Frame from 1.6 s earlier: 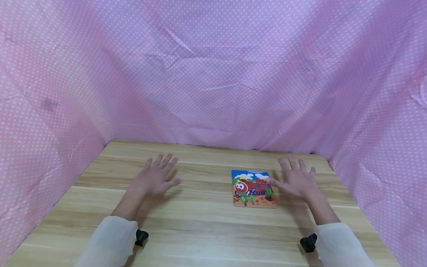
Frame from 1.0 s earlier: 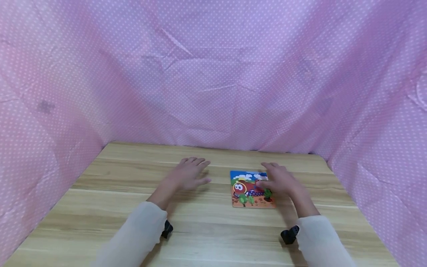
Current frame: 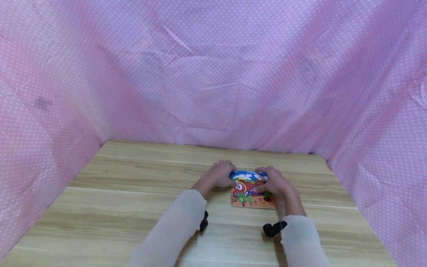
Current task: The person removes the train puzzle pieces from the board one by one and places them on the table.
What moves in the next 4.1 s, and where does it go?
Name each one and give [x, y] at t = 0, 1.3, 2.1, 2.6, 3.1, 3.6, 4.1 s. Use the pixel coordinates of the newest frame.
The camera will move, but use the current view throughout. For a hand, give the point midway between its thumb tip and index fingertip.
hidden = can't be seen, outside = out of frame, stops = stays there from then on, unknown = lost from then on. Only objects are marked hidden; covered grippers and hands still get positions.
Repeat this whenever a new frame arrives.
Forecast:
corner puzzle piece with sky and train chimney: [240, 177] [239, 176] [238, 174] [220, 171] [218, 171] stops
left hand: [237, 180] [236, 179] [232, 171] [215, 167] [212, 168] [211, 167] [230, 173]

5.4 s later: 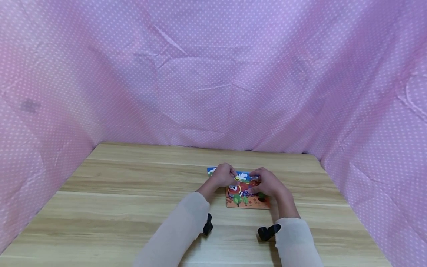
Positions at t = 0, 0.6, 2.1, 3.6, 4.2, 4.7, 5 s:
puzzle piece with blue sky and cloud: [242, 177] [244, 177] [194, 165] hidden [190, 166] stops
left hand: [237, 182] [238, 179] [184, 166] [206, 168] [233, 176] [247, 183] [250, 185]
right hand: [247, 184] [249, 184] [247, 183] [255, 185] stops

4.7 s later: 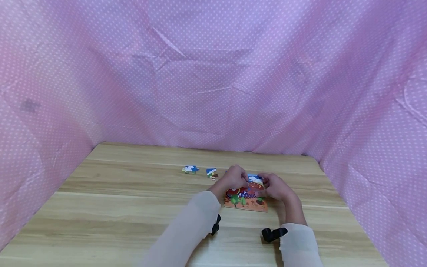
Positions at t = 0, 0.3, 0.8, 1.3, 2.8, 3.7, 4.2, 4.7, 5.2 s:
corner puzzle piece with cloud and red tab: [255, 180] [256, 181] [255, 180] [255, 181] [210, 172] [176, 171] [174, 169] stops
left hand: [249, 186] [251, 187] [251, 187] [250, 186] [203, 177] [169, 175] [165, 174] [168, 170] [196, 168]

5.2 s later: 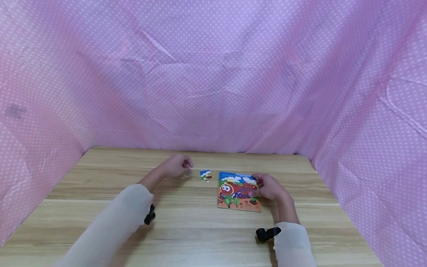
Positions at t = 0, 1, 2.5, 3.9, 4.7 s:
puzzle piece with train face: [227, 189] [227, 189] [228, 187] [162, 166] [149, 172]
left hand: [189, 171] [224, 192] [223, 185] [152, 163] [139, 173]

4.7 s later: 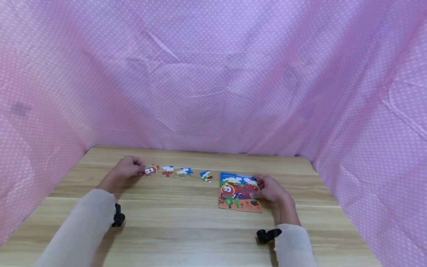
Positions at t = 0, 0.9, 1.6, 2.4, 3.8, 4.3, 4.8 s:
left hand: [141, 171] [160, 161] [202, 165] [237, 182] [241, 192] [241, 192] [240, 188]

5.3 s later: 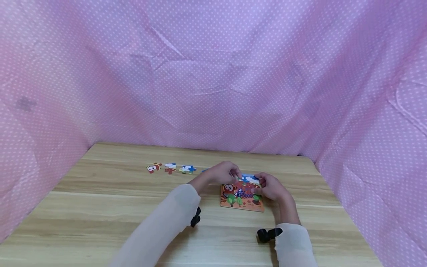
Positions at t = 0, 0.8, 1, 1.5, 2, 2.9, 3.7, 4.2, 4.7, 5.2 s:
red puzzle piece with purple train wheels: [238, 188] [209, 175] [199, 172] [169, 167] [153, 180] stops
left hand: [237, 182] [205, 171] [192, 168] [161, 165] [143, 178] [169, 172] [225, 195] [226, 201] [226, 199] [227, 197]

